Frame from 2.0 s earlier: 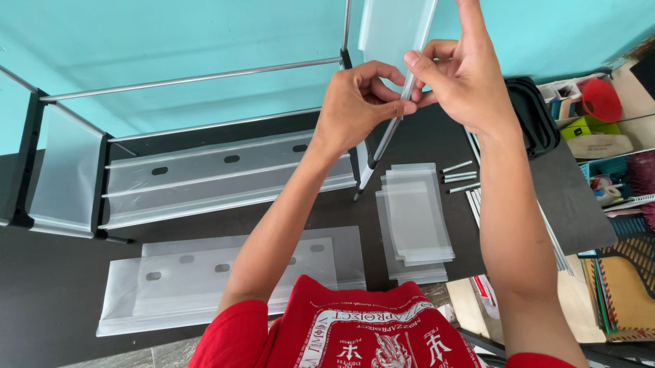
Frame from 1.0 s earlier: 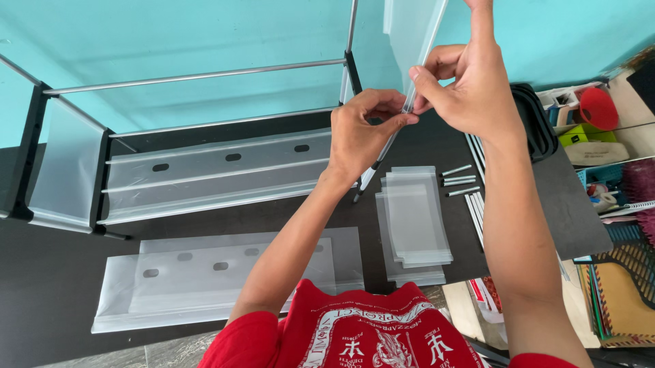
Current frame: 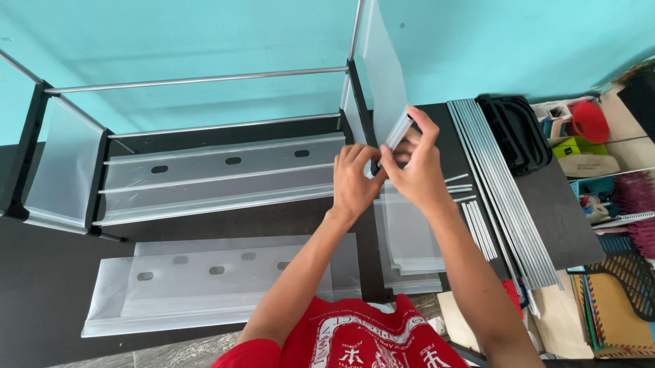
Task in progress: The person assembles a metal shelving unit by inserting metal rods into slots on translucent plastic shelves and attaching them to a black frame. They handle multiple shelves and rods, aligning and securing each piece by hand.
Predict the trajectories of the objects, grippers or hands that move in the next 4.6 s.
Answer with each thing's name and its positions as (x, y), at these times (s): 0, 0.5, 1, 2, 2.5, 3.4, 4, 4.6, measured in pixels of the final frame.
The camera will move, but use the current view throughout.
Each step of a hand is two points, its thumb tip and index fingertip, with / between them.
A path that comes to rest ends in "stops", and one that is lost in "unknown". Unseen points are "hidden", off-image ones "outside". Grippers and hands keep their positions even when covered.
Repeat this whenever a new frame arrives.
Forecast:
small translucent plastic side panel: (384, 77) (386, 77) (402, 82) (436, 82) (394, 42) (392, 47) (403, 61) (462, 42)
left hand: (387, 164)/(380, 159) (370, 158)/(372, 150) (354, 55)/(347, 31) (389, 142)/(379, 126) (410, 128)/(395, 128) (410, 96)/(389, 107) (357, 51)/(343, 25) outside
right hand: (383, 146)/(414, 105) (435, 74)/(417, 56) (387, 27)/(371, 26) (442, 41)/(440, 27) (431, 80)/(433, 81) (361, 160)/(363, 152) (402, 52)/(385, 53) outside

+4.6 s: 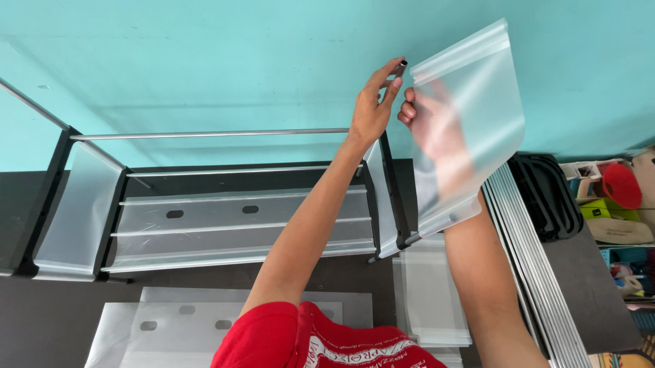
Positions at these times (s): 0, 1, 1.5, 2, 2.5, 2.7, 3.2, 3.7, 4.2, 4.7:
small translucent plastic side panel: (471, 133) (469, 128) (471, 129) (467, 130) (460, 136) (460, 136) (437, 132) (424, 142) (407, 157) (401, 155)
left hand: (398, 80)/(398, 58) (414, 71)/(415, 72) (411, 77)/(420, 62) (411, 71)/(410, 73) (406, 72)/(412, 66) (405, 75)/(413, 74) (398, 68)/(415, 63) (390, 67)/(406, 66) (382, 96)/(392, 95) (371, 119)/(377, 109)
right hand: (419, 91)/(418, 74) (419, 81)/(423, 70) (420, 80)/(422, 70) (421, 78)/(420, 78) (414, 91)/(412, 83) (412, 95)/(412, 82) (423, 225)/(451, 194) (406, 217)/(431, 193) (397, 226)/(414, 199) (390, 219)/(394, 202)

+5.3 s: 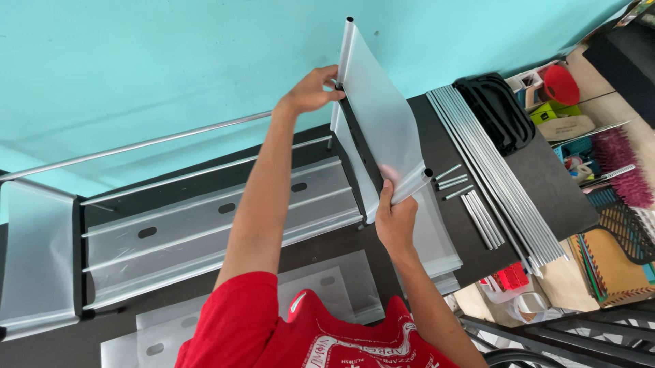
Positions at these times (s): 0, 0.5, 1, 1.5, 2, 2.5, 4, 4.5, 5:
small translucent plastic side panel: (382, 118) (377, 117) (371, 116) (367, 116) (359, 121) (359, 142) (364, 137) (368, 139) (370, 135)
left hand: (349, 96)/(354, 72) (339, 77)/(348, 66) (327, 87)/(316, 78) (396, 198)/(384, 183) (392, 193)/(379, 188) (389, 196)/(382, 185) (385, 187)/(377, 177) (394, 189)/(384, 181) (401, 190)/(392, 184)
right hand: (387, 180)/(385, 165) (386, 189)/(388, 165) (375, 197)/(384, 175) (363, 210)/(393, 182) (371, 212)/(389, 187) (366, 219)/(380, 192) (372, 210)/(378, 186) (393, 178)/(380, 179) (395, 175)/(390, 179)

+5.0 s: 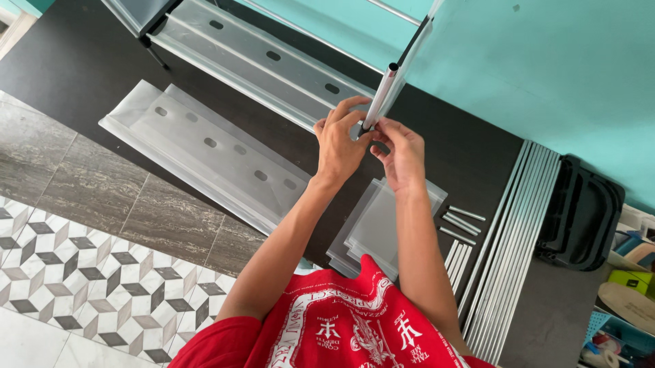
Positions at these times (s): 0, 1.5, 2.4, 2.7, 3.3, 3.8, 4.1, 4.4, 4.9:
small translucent plastic side panel: (399, 70) (399, 71) (398, 54) (393, 52) (403, 56) (426, 46) stops
small translucent plastic side panel: (381, 225) (381, 225) (381, 225) (381, 225) (381, 225) (381, 225) (381, 225) (408, 200) (408, 205)
left hand: (374, 135)/(371, 123) (370, 136)/(366, 120) (365, 129)/(361, 113) (359, 129)/(352, 111) (372, 119)/(366, 91) (369, 169)/(344, 154) (393, 227)/(388, 200) (392, 223)/(392, 192) (379, 211)/(382, 187)
right hand: (384, 121)/(378, 122) (370, 127)/(373, 115) (417, 30)/(414, 27) (414, 30)/(413, 31) outside (485, 37)/(477, 30) (456, 199)/(459, 193) (418, 232)/(442, 220) (409, 220)/(441, 211)

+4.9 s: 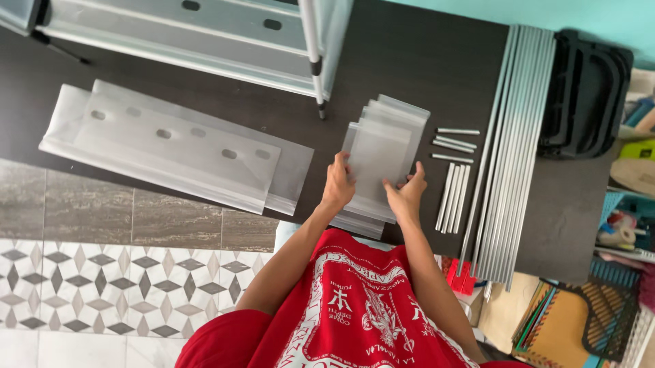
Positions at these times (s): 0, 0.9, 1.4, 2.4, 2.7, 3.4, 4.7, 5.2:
small translucent plastic side panel: (379, 169) (246, 270) (201, 347) (206, 353) (198, 358) (148, 251) (82, 146) outside
left hand: (352, 181)/(348, 155) (200, 296)/(193, 282) outside outside outside (38, 278)/(60, 271) outside outside
right hand: (385, 182)/(419, 165) (235, 259)/(227, 255) (175, 336)/(172, 344) (169, 356)/(171, 361) (162, 363)/(160, 364) (154, 237)/(157, 227) (76, 135)/(97, 127) outside

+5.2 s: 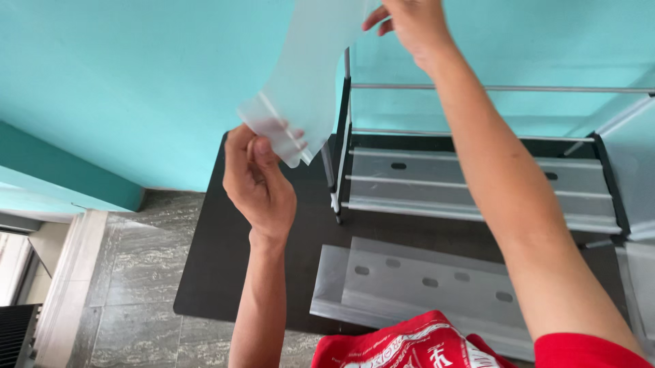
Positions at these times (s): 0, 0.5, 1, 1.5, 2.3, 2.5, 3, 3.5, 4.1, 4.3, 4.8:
small translucent plastic side panel: (310, 61) (309, 40) (316, 32) (311, 41) (316, 31) (325, 35) (320, 20) (313, 23) (332, 28) (334, 37) (364, 145)
left hand: (260, 139)/(263, 120) (271, 111)/(268, 91) (280, 108)/(277, 96) (279, 112)/(274, 95) (291, 113)/(285, 95) (299, 109)/(295, 95) (298, 108)/(290, 94) (301, 98)/(292, 78) (306, 97)/(303, 75) (319, 115)/(314, 94) (327, 245)/(317, 224)
right hand: outside outside outside outside outside outside outside outside outside (390, 27)/outside (452, 97)/(448, 104)

